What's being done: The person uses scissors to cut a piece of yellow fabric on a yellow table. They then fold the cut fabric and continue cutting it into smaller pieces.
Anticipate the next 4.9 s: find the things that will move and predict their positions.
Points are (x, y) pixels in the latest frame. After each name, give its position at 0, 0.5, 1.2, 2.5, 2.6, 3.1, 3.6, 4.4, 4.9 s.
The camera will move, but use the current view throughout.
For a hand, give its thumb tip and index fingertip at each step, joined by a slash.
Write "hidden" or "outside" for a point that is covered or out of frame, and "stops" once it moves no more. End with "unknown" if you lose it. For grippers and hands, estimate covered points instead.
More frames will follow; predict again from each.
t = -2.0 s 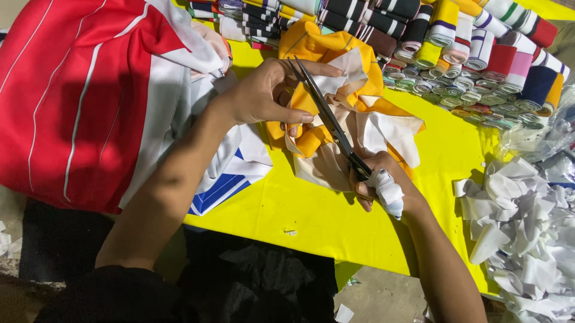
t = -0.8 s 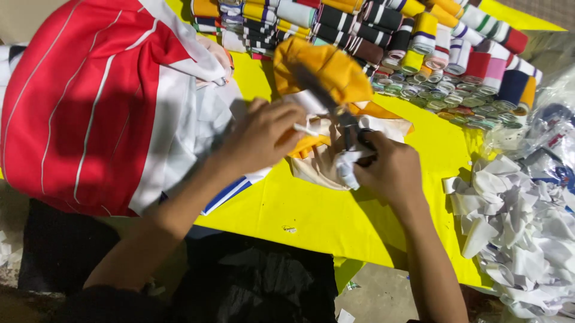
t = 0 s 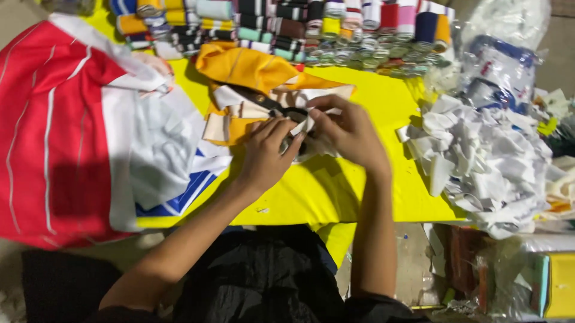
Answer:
long yellow fabric strip: (229, 129) (229, 129) (229, 129) (288, 140) (280, 136) (265, 137) (302, 112) (267, 107) (273, 99)
white fabric scrap: (301, 126) (428, 147) hidden hidden hidden hidden hidden hidden hidden
left hand: (303, 134)/(298, 132) (419, 141)/(426, 139) (484, 161)/(489, 156) (271, 144)/(282, 136) (268, 140)/(276, 132) (260, 120)/(265, 134) (288, 132)/(275, 124) (270, 108)/(265, 101) (265, 99)/(266, 113)
right hand: (312, 114)/(308, 104) (437, 148)/(446, 139) (489, 168)/(491, 162) (324, 144)/(334, 128) (311, 148)/(321, 127) (284, 132)/(280, 115) (330, 80)/(320, 81) (290, 114)/(285, 111) (298, 104)/(316, 69)

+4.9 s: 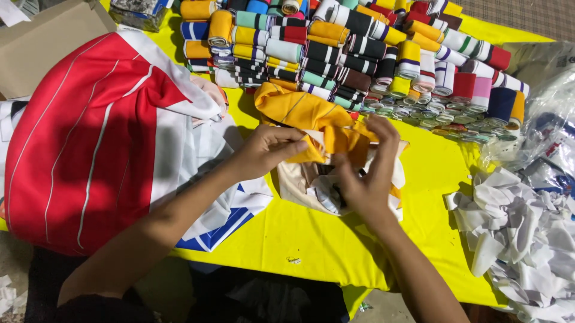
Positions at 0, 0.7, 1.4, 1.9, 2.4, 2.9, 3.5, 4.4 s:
long yellow fabric strip: (319, 145) (316, 148) (336, 143) (338, 171) (300, 166) (315, 178) (313, 164) (325, 178)
left hand: (310, 143)/(308, 157) (303, 140)/(301, 148) (256, 91)/(254, 87) (252, 113)/(249, 88) (275, 124)/(296, 128) (298, 132)/(292, 96) (304, 157)/(317, 120) (309, 151)/(317, 138)
right hand: (341, 150)/(368, 119) (328, 165)/(320, 137) (425, 130)/(424, 122) (482, 138)/(479, 107) (331, 172)/(332, 155) (334, 175)/(332, 174) (317, 170)/(315, 170) (330, 154)/(335, 166)

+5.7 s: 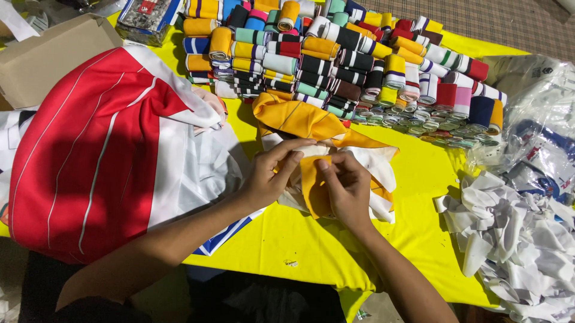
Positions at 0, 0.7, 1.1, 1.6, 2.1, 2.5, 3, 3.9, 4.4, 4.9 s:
long yellow fabric strip: (314, 182) (313, 178) (312, 182) (311, 182) (311, 183) (336, 178) (320, 176) (311, 170) (308, 165) (312, 165)
left hand: (301, 151)/(315, 140) (301, 153)/(307, 126) (314, 169)/(312, 130) (307, 159)/(311, 132) (310, 161)/(312, 130) (309, 187)/(309, 175) (302, 167)/(310, 152) (297, 145)/(295, 123) (294, 148)/(306, 140) (303, 153)/(310, 141)
right hand: (321, 160)/(319, 165) (325, 159)/(325, 161) (322, 157)/(323, 161) (321, 157)/(318, 161) (317, 155)/(313, 159) (343, 153)/(336, 156) (320, 157)/(319, 161) (314, 147)/(315, 151) (310, 152)/(315, 156) (311, 153)/(320, 150)

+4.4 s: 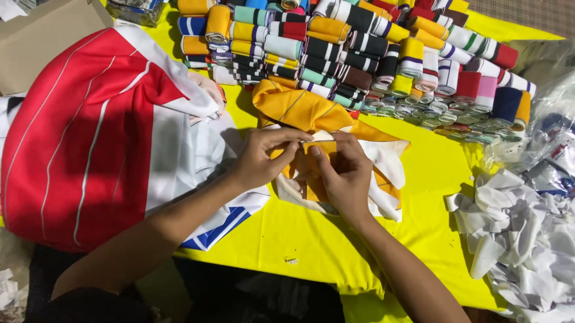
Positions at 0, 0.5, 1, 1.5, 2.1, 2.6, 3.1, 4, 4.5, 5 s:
long yellow fabric strip: (313, 164) (318, 165) (317, 169) (317, 170) (307, 152) (292, 127) (296, 124) (310, 125) (313, 141) (325, 173)
left hand: (298, 146)/(312, 138) (308, 152)/(316, 139) (310, 156)/(315, 138) (308, 150)/(313, 144) (290, 127)/(290, 122) (242, 86)/(248, 79) (234, 77)/(241, 70) (205, 72)/(209, 65) (244, 84)/(254, 84) (287, 123)/(290, 107)
right hand: (316, 150)/(321, 155) (317, 150)/(327, 147) (323, 146)/(325, 141) (324, 143)/(327, 137) (308, 160)/(319, 137) (312, 180)/(317, 183) (335, 161)/(335, 160) (417, 172)/(401, 181) (378, 165)/(370, 169) (353, 159)/(354, 176)

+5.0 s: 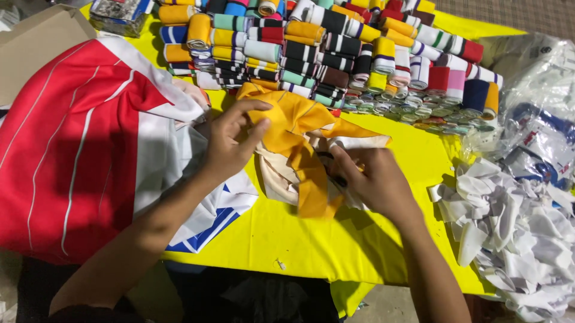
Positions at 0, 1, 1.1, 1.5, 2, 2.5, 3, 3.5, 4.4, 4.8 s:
long yellow fabric strip: (307, 170) (422, 158) (417, 167) (380, 166) (370, 175) (333, 179) (330, 166) (291, 155) (307, 156) (303, 156)
left hand: (267, 123)/(269, 108) (274, 157)/(290, 169) (275, 150)/(276, 161) (307, 201)/(319, 177) (317, 194)/(323, 202) (277, 159)/(295, 129) (284, 158)/(283, 109) (284, 159)/(286, 124) (283, 144)/(288, 145) (281, 138)/(286, 140)
right hand: (333, 155)/(336, 173) (515, 114)/(500, 125) (526, 130)/(522, 113) (440, 116)/(435, 104) (454, 112)/(441, 85) (394, 126)/(383, 106) (282, 170)/(276, 146) (286, 161)/(307, 140) (311, 154)/(311, 155) (310, 150)/(312, 145)

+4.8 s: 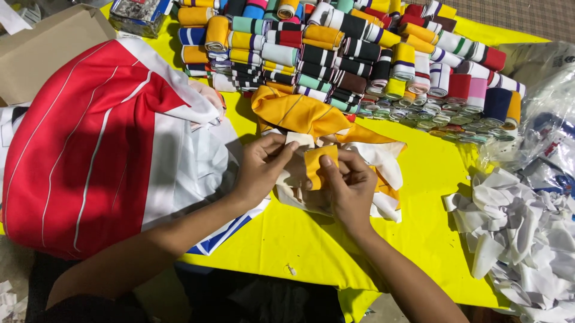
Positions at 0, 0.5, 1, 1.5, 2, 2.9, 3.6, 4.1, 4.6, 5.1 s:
long yellow fabric strip: (317, 163) (313, 165) (312, 170) (312, 173) (300, 158) (281, 138) (286, 137) (323, 176) stops
left hand: (296, 144)/(300, 146) (301, 156)/(312, 146) (305, 163)/(310, 168) (313, 164)/(321, 160) (283, 125)/(288, 135) (177, 61)/(185, 49) (177, 82)/(178, 77) (323, 176)/(326, 164) (330, 186)/(338, 172) (327, 186)/(334, 172)
right hand: (324, 157)/(326, 152) (322, 155)/(325, 158) (324, 158)/(322, 166) (325, 155)/(321, 167) (299, 179)/(305, 179) (373, 206)/(389, 229) (394, 178)/(396, 184) (335, 162)/(334, 171) stops

